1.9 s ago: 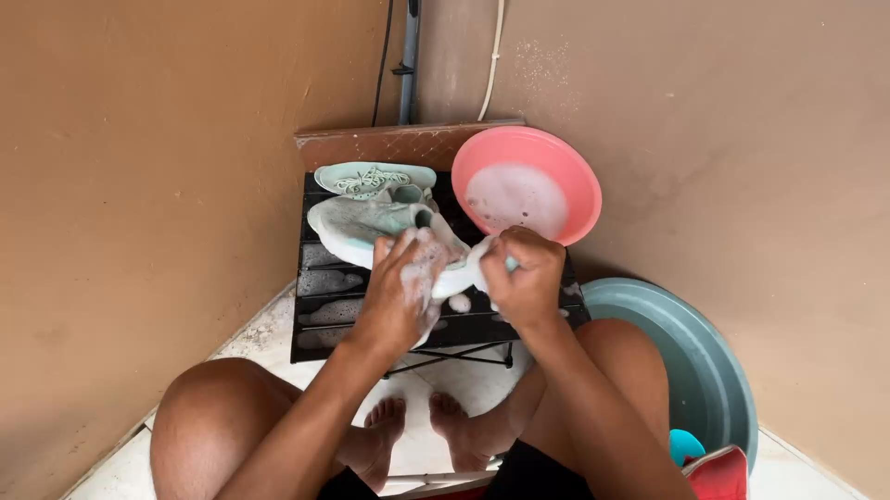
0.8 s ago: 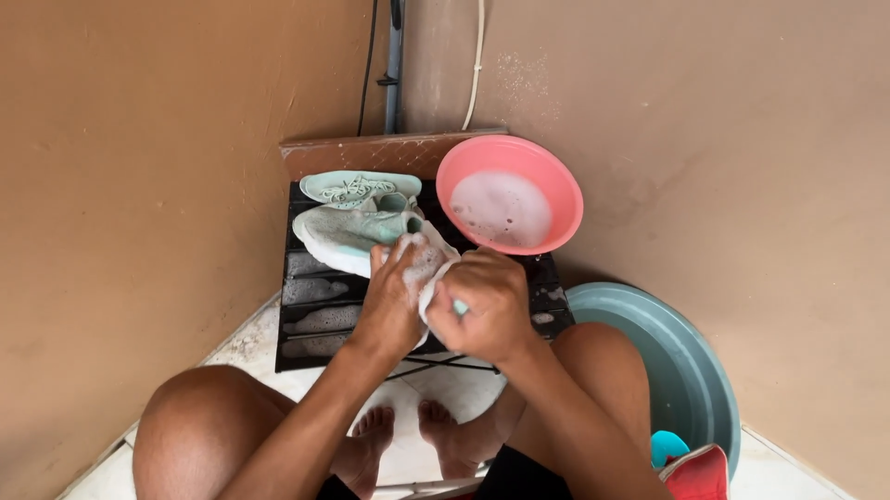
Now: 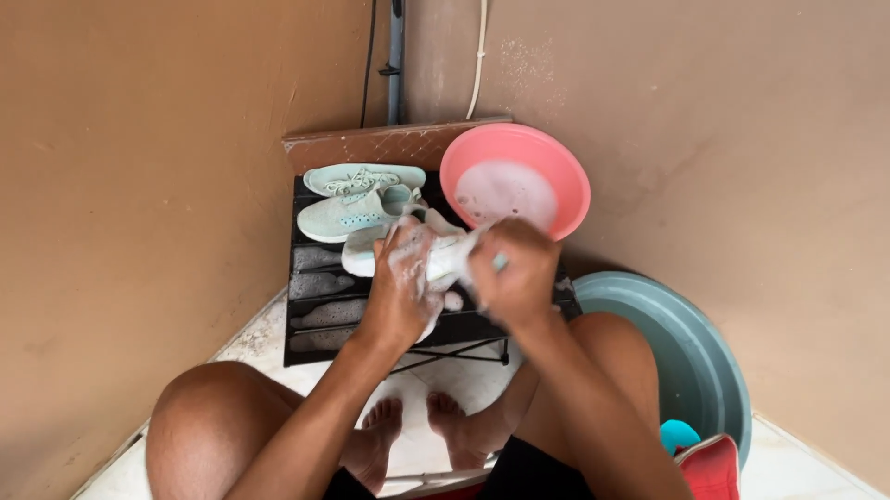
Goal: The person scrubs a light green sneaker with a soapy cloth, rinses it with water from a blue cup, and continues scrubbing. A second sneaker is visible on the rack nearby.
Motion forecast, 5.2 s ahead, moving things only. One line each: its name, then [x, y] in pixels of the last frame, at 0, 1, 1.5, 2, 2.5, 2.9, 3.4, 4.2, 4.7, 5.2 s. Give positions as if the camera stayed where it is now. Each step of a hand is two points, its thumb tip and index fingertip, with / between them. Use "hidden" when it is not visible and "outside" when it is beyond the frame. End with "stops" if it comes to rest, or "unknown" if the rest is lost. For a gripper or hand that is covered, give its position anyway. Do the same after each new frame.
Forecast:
light green sneaker: [414, 256] [397, 253] [427, 257] [421, 254] [408, 245] [387, 249] [390, 249] [376, 269] [376, 261] [393, 269]
pale green scrub brush: [487, 262] [453, 290] [485, 246] [487, 267] [492, 262] [447, 291] [485, 249] [461, 277] [462, 275] [479, 262]
left hand: [460, 295]/[442, 258] [457, 278]/[447, 255] [468, 288]/[443, 258] [459, 281]/[443, 265] [448, 292]/[456, 274] [454, 283]/[448, 274] [447, 288]/[445, 274] [446, 273]/[440, 265] [455, 279]/[440, 261] [447, 295]/[435, 258]
right hand: [480, 236]/[484, 264] [444, 264]/[463, 299] [495, 217]/[500, 251] [499, 234]/[494, 278] [477, 252]/[484, 270] [437, 267]/[462, 299] [491, 229]/[497, 260] [459, 251]/[463, 280] [452, 253]/[459, 278] [477, 241]/[477, 261]

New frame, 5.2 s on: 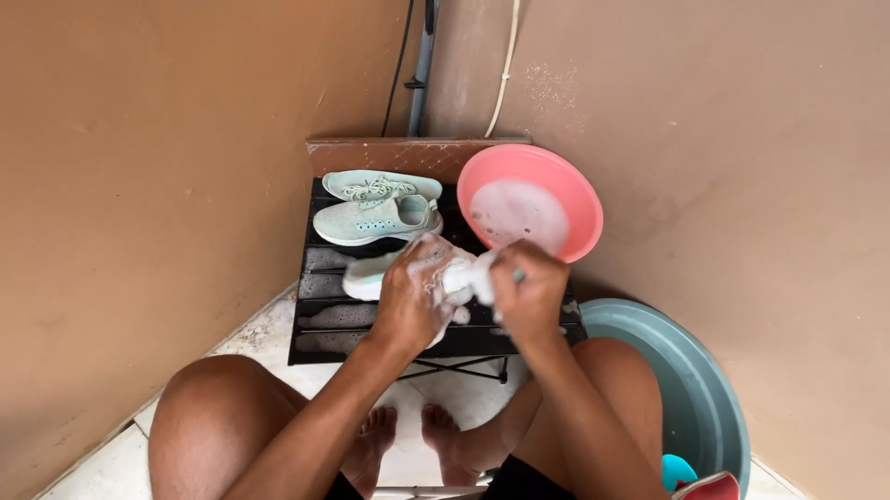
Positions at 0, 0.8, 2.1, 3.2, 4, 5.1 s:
light green sneaker: [410, 276] [409, 269] [411, 241] [456, 263] [461, 280] [437, 262]
pale green scrub brush: [498, 276] [499, 258] [502, 282] [512, 292] [520, 290] [494, 304]
left hand: [461, 306]/[453, 269] [470, 305]/[470, 269] [468, 302]/[469, 281] [468, 300]/[462, 277] [479, 318]/[462, 286] [461, 309]/[468, 279]
right hand: [498, 255]/[496, 276] [500, 239]/[509, 262] [493, 265]/[504, 291] [531, 263]/[527, 306] [535, 262]/[532, 289] [487, 273]/[502, 321]

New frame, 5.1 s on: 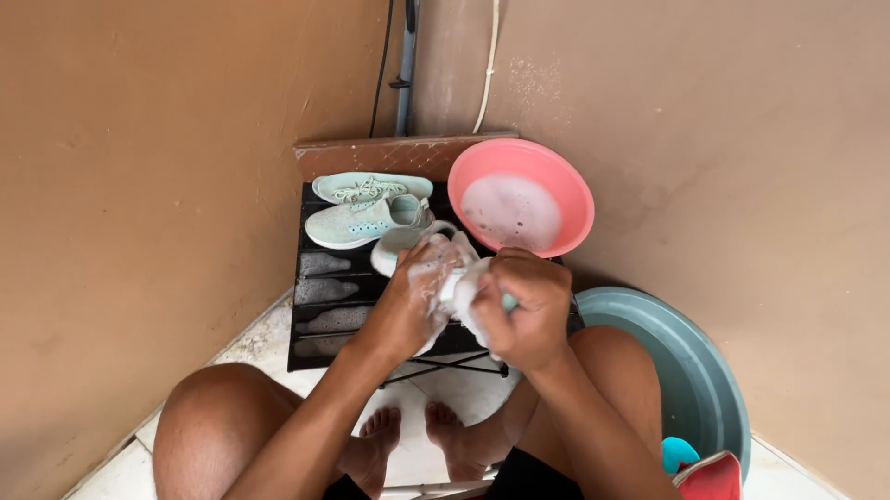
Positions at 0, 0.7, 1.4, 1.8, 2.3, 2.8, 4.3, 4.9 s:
light green sneaker: [431, 261] [441, 254] [420, 251] [422, 246] [414, 256] [429, 277] [437, 273] [443, 277]
pale green scrub brush: [489, 300] [482, 236] [486, 205] [504, 230] [475, 194] [469, 253] [486, 261] [491, 254]
left hand: [458, 307]/[464, 277] [451, 294]/[419, 209] [458, 263]/[418, 218] [451, 260]/[414, 219] [424, 271]/[426, 230] [435, 278]/[440, 246] [438, 276]/[433, 287] [445, 275]/[435, 285]
right hand: [481, 270]/[499, 317] [474, 238]/[476, 248] [479, 191]/[488, 198] [488, 216]/[504, 223] [461, 189]/[472, 198] [457, 231]/[468, 257] [476, 239]/[477, 263] [486, 228]/[488, 261]

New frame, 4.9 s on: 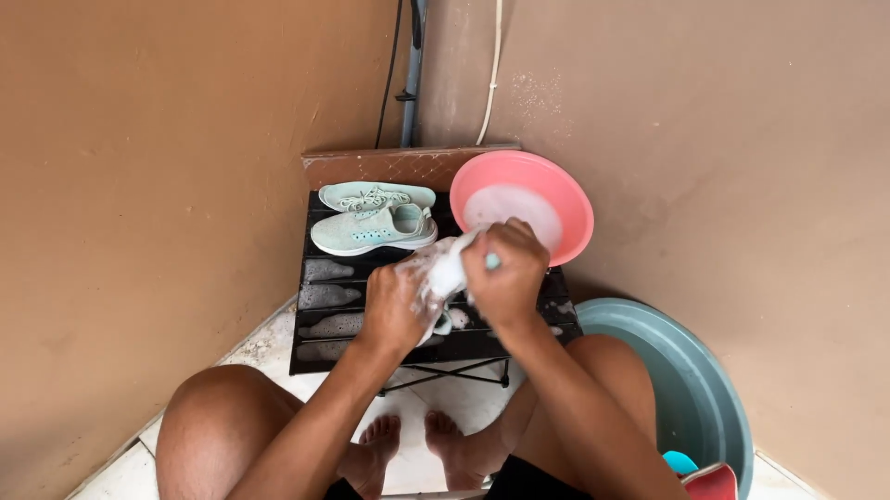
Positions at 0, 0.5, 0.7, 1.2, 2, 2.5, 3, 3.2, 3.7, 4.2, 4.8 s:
light green sneaker: [441, 282] [433, 279] [438, 279] [444, 277] [428, 288] [439, 286] [427, 303] [440, 313] [440, 318] [433, 300] [433, 300]
pale green scrub brush: [487, 260] [475, 260] [491, 255] [486, 249] [483, 255] [498, 236] [491, 220] [504, 227] [503, 232] [509, 225] [509, 225]
blue plastic cup: [677, 465] [677, 465] [677, 465] [677, 465] [677, 465] [677, 465] [677, 465] [677, 465] [677, 465] [677, 465] [663, 485]
left hand: [443, 280]/[433, 290] [427, 284]/[418, 284] [467, 285]/[452, 244] [448, 279]/[438, 276] [447, 281]/[442, 274] [445, 285]/[446, 273] [417, 245]/[418, 248] [446, 258]/[441, 259] [456, 267]/[444, 265] [522, 270]/[511, 275] [590, 361]/[583, 355]
right hand: [482, 235]/[484, 267] [468, 242]/[474, 271] [489, 234]/[493, 267] [480, 232]/[481, 252] [473, 238]/[477, 256] [496, 221]/[497, 251] [482, 223]/[491, 219] [499, 226]/[506, 224] [500, 229]/[511, 227] [568, 249]/[568, 239] [660, 468]/[658, 465]

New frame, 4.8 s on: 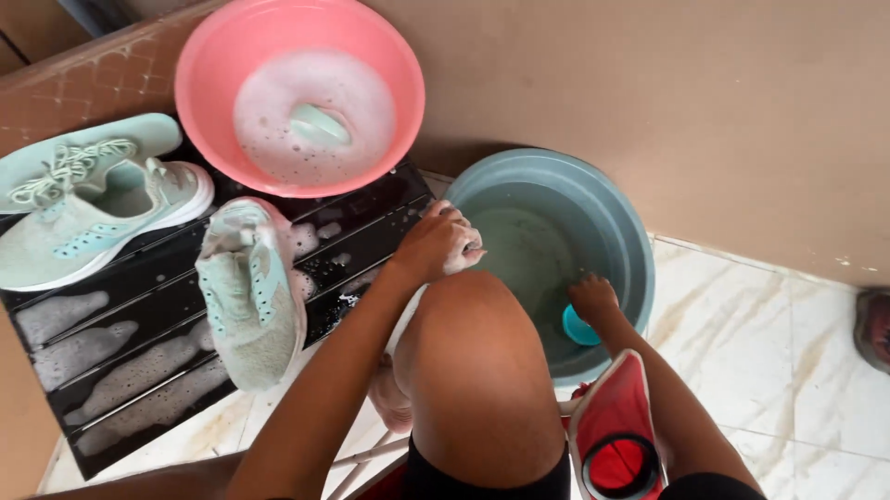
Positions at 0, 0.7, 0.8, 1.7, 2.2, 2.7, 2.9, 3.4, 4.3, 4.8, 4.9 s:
light green sneaker: [252, 292] [252, 292] [252, 292] [264, 289] [127, 339] [108, 368] [122, 350] [89, 363] [99, 324] [92, 333] [93, 332]
blue plastic cup: [583, 324] [482, 251] [481, 249] [315, 192] [147, 207] [55, 205] [58, 219] [8, 225] [11, 178] outside outside
left hand: [481, 253]/[472, 248] [485, 244]/[477, 236] [487, 241]/[481, 228] [275, 221]/[218, 208] [220, 307]/[148, 214] [158, 295]/[126, 238] [191, 294]/[132, 253] [90, 249]/[120, 188] [47, 221]/[53, 158] [102, 238]/[82, 213] [67, 234]/[80, 202]
right hand: [579, 302]/[577, 299] [479, 259]/[484, 238] [489, 251]/[484, 240] [355, 178]/[343, 159] [235, 168]/[210, 130] [183, 169]/[162, 114] [187, 177]/[171, 123] [156, 183]/[148, 107] [141, 151]/[144, 70] [121, 167]/[118, 89] [113, 161]/[96, 107]

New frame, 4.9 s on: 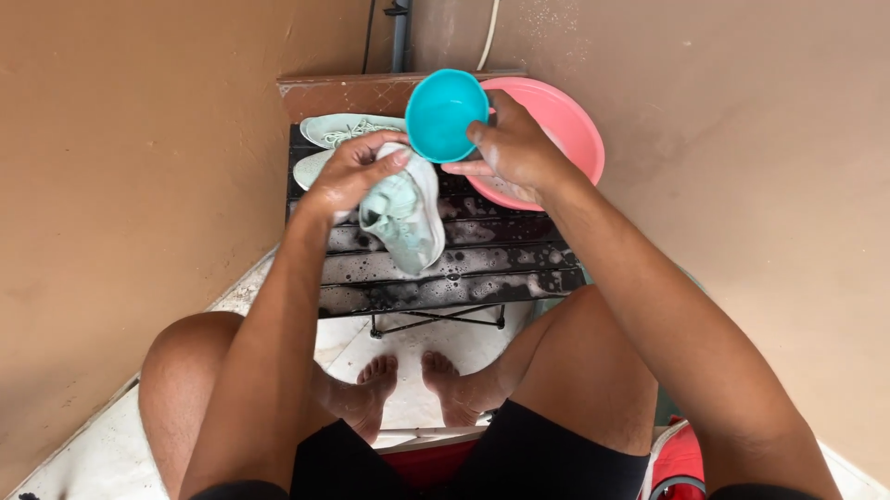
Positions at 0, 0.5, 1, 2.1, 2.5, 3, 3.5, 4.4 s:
light green sneaker: [405, 211] [397, 215] [410, 218] [425, 219] [423, 215] [426, 221] [418, 274] [401, 269]
blue plastic cup: [446, 117] [433, 111] [431, 113] [420, 126] [429, 127] [431, 126] [453, 189] [607, 305]
left hand: [408, 157]/[415, 145] [392, 146]/[405, 165] [404, 148]/[421, 132] [443, 174]/[428, 130] [425, 161]/[425, 129] [426, 177]/[438, 150] [412, 190]/[409, 189] [549, 277]/[554, 259]
right hand: [469, 127]/[464, 100] [454, 124]/[452, 84] [447, 125]/[455, 84] [424, 152]/[429, 83] [432, 146]/[442, 86] [437, 148]/[450, 79] [472, 178]/[465, 170] [617, 290]/[621, 279]

